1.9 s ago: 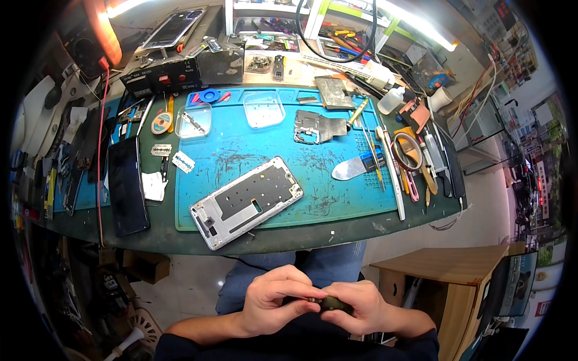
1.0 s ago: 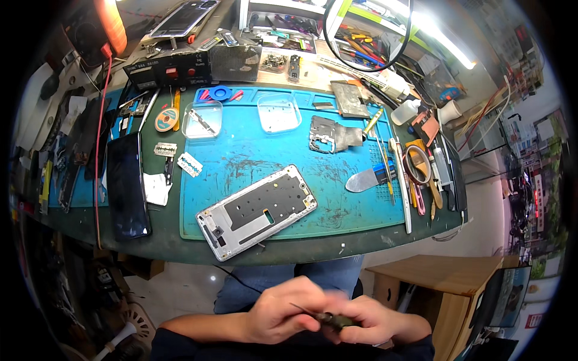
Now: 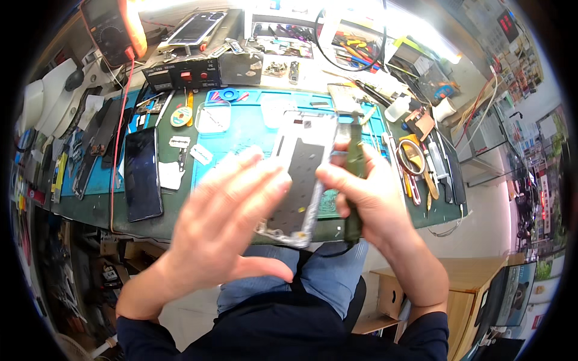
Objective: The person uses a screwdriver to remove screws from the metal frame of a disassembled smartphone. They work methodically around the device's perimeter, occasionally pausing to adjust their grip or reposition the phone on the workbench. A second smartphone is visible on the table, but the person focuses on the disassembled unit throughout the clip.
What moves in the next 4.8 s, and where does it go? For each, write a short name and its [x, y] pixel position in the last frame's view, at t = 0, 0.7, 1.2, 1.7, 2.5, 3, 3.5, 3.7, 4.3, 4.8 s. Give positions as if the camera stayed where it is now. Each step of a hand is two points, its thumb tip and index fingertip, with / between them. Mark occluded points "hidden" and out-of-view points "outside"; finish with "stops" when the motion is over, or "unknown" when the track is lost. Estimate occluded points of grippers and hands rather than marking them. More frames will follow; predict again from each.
silver smartphone metal frame: [296, 179] [275, 191] [271, 194] [270, 193] [271, 191] [272, 190] [272, 190] [272, 190] [273, 189] [267, 181]
green electric rotary screwdriver: [355, 176] [365, 228] [359, 219] [358, 214] [356, 215] [355, 216] [354, 216] [354, 217] [352, 217] [364, 236]
left hand: [286, 250]/[275, 174] [257, 246]/[263, 220] [252, 251]/[252, 228] [253, 250]/[250, 230] [252, 251]/[250, 229] [253, 252]/[250, 229] [252, 252]/[249, 228] [252, 251]/[249, 228] [252, 253]/[249, 228] [241, 248]/[250, 216]
right hand: [321, 167]/[327, 146] [370, 245]/[363, 209] [371, 244]/[359, 205] [370, 235]/[358, 202] [370, 233]/[356, 205] [373, 231]/[355, 207] [373, 232]/[353, 208] [373, 232]/[353, 208] [372, 233]/[352, 209] [370, 257]/[363, 225]

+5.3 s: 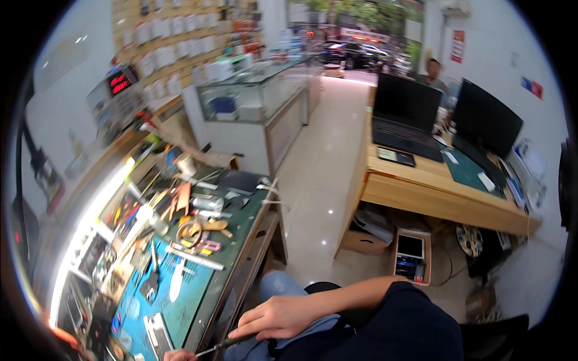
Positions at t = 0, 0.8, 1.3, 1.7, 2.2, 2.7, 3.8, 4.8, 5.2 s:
green electric rotary screwdriver: [237, 340] [217, 316] [175, 299] [178, 287] [182, 294] stops
wooden-handled brush with yellow bristles: [204, 226] [204, 226] [204, 226] [204, 226] [204, 226] [204, 226] [199, 231] [169, 239] [182, 334]
left hand: [189, 357]/[190, 358] [217, 350]/[217, 355] outside outside [277, 337]/[278, 331] [287, 339]/[282, 327] outside outside outside
right hand: [263, 340]/[231, 336] [234, 326]/[206, 306] [180, 308]/[164, 291] [177, 300]/[172, 280] [326, 267]/[319, 252] [308, 303]/[307, 290] [206, 256]/[205, 244] [166, 227]/[165, 225] [196, 327]/[189, 324]

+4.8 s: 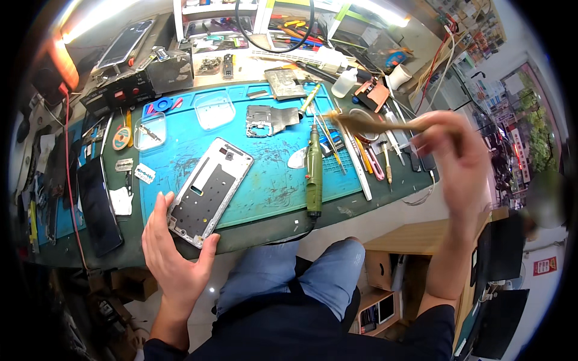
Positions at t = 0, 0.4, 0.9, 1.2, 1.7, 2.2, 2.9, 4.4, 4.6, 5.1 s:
silver smartphone metal frame: [210, 192] [217, 188] [228, 179] [228, 179] [228, 179] [228, 179] [228, 179] [205, 192] stops
green electric rotary screwdriver: [313, 178] [313, 178] [313, 178] [313, 178] [313, 178] [313, 178] [313, 178] [290, 247] stops
wooden-handled brush with yellow bristles: [388, 126] [297, 231] [377, 131] stops
left hand: [206, 233]/[158, 195] [208, 231]/[153, 189] [149, 242]/[143, 219] [253, 271]/[257, 250] [242, 268]/[241, 243] [276, 267]/[275, 253] [303, 282]/[311, 276] [208, 247]/[162, 204] stops
right hand: [427, 130]/[422, 125] [327, 243]/[324, 232] [383, 162]/[394, 144] [462, 198]/[475, 181] [451, 254]/[465, 253] [446, 254]/[460, 257] [450, 251]/[461, 250] [310, 263]/[290, 244] stops

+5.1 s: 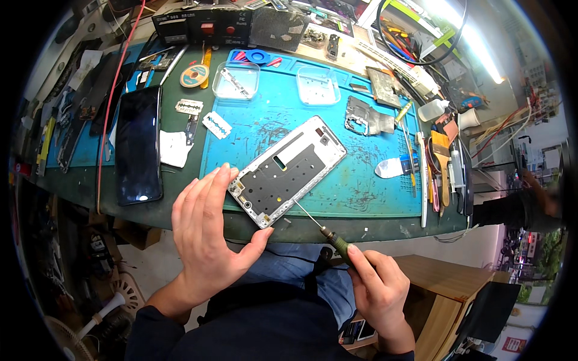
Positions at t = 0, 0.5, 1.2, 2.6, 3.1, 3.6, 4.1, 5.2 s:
green electric rotary screwdriver: [345, 250] [340, 253] [337, 261] [323, 268] [322, 273] [326, 272] [326, 270] [335, 294]
right hand: [356, 270]/[348, 248] [355, 272]/[343, 251] [351, 280]/[336, 258] [328, 281]/[324, 265] [328, 284]/[322, 269] [336, 286]/[326, 270] [341, 284]/[327, 267] [346, 302]/[331, 291]

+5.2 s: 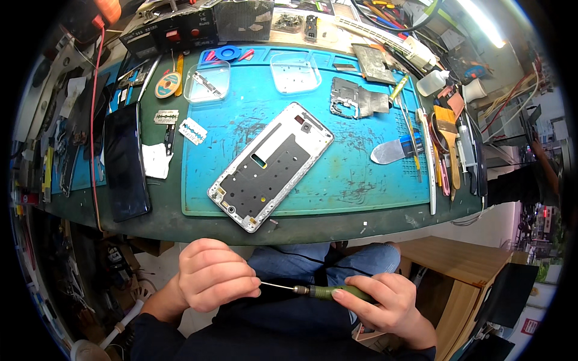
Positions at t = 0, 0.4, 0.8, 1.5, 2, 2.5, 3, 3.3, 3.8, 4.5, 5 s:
silver smartphone metal frame: [271, 167] [271, 167] [271, 167] [293, 181] stops
green electric rotary screwdriver: [336, 293] [343, 306] [419, 252] [413, 234] [404, 233] [395, 234] [397, 230] [394, 230] [386, 230] [392, 216] [377, 221]
left hand: [261, 283]/[256, 275] [251, 279]/[233, 277] [294, 219]/[258, 179] [261, 221]/[282, 161] [260, 222]/[281, 157] [253, 198]/[282, 157] [251, 196]/[281, 158] [251, 196]/[281, 158] [249, 183]/[282, 156] [246, 182]/[283, 157] [239, 177]/[271, 154]
right hand: [351, 300]/[331, 291] [360, 310]/[346, 297] [412, 269]/[425, 246] [428, 246]/[421, 232] [421, 250]/[409, 231] [415, 253]/[397, 232] [410, 244]/[397, 228] [405, 242]/[396, 230] [403, 241]/[392, 228] [413, 226]/[392, 210] [400, 235]/[377, 217]

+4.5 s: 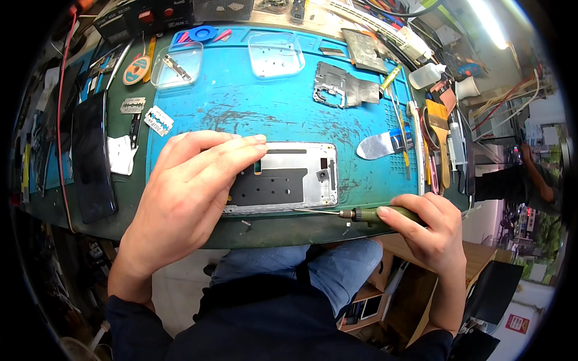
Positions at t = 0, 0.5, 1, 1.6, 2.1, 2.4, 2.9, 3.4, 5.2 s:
silver smartphone metal frame: [271, 178] [268, 178] [265, 177] [266, 176] [268, 176] [268, 176] [265, 175] [265, 175] [245, 174]
green electric rotary screwdriver: [377, 215] [362, 220] [345, 229] [332, 227] [318, 228] [311, 228] [323, 232] [335, 305] [386, 248]
left hand: [216, 178]/[257, 149] [208, 172]/[244, 146] [170, 182]/[204, 152] [170, 183]/[207, 150] [188, 178]/[210, 148] [190, 179]/[212, 149] [205, 212]/[216, 186] [211, 267]/[206, 280] [210, 206]/[174, 113]
right hand: [400, 226]/[378, 209] [386, 235]/[362, 217] [373, 248]/[344, 227] [363, 246]/[330, 225] [351, 247]/[315, 225] [345, 249]/[307, 226] [337, 250]/[328, 229] [345, 320]/[339, 296] [401, 264]/[395, 247]

